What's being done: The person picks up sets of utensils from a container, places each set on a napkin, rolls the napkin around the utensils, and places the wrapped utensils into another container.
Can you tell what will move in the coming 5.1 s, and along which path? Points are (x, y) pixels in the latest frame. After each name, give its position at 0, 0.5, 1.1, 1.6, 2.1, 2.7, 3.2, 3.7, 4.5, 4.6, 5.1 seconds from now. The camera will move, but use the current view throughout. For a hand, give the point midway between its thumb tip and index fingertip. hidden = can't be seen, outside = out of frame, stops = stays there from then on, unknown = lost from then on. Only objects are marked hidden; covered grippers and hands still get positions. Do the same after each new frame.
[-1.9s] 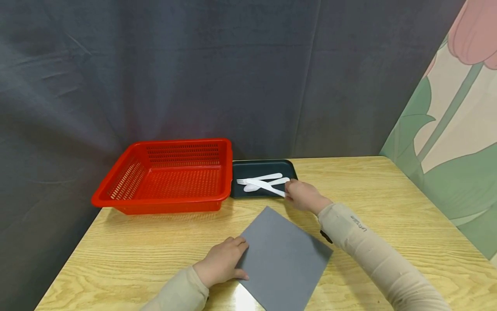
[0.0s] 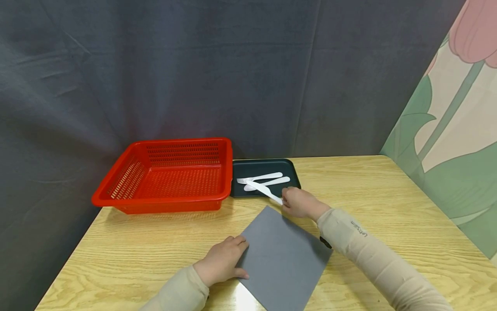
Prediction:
white plastic knife: (269, 194) (269, 195) (269, 199) (270, 201) (271, 204) (269, 208) (267, 214) (265, 217) (264, 223) stops
right hand: (291, 205) (289, 208) (287, 212) (285, 215) (283, 218) (280, 223) (276, 228) (274, 232) (274, 238) stops

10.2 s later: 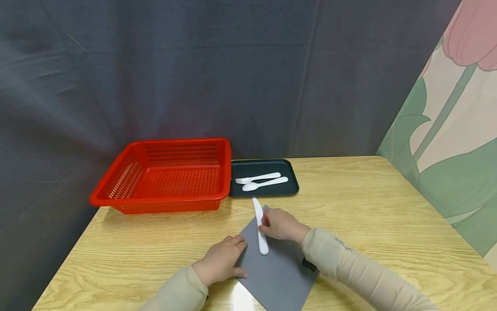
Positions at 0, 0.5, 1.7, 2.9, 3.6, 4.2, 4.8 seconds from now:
right hand: (267, 229) (270, 224) (275, 216) (278, 210) (281, 203) (283, 200) (285, 196)

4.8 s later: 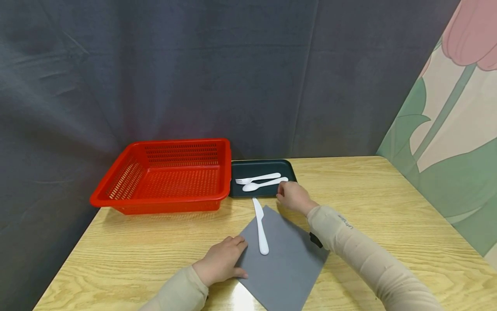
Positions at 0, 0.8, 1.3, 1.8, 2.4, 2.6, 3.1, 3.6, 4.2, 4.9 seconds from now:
right hand: (285, 196) (286, 193) (285, 190) (287, 189) (285, 186) (284, 185) (283, 183) stops

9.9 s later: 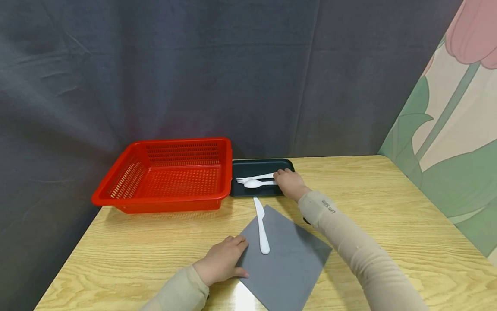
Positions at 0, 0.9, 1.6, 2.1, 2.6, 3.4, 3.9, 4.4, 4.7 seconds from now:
right hand: (285, 182) (286, 183) (287, 184) (287, 185) (287, 186) (290, 188) (289, 190) stops

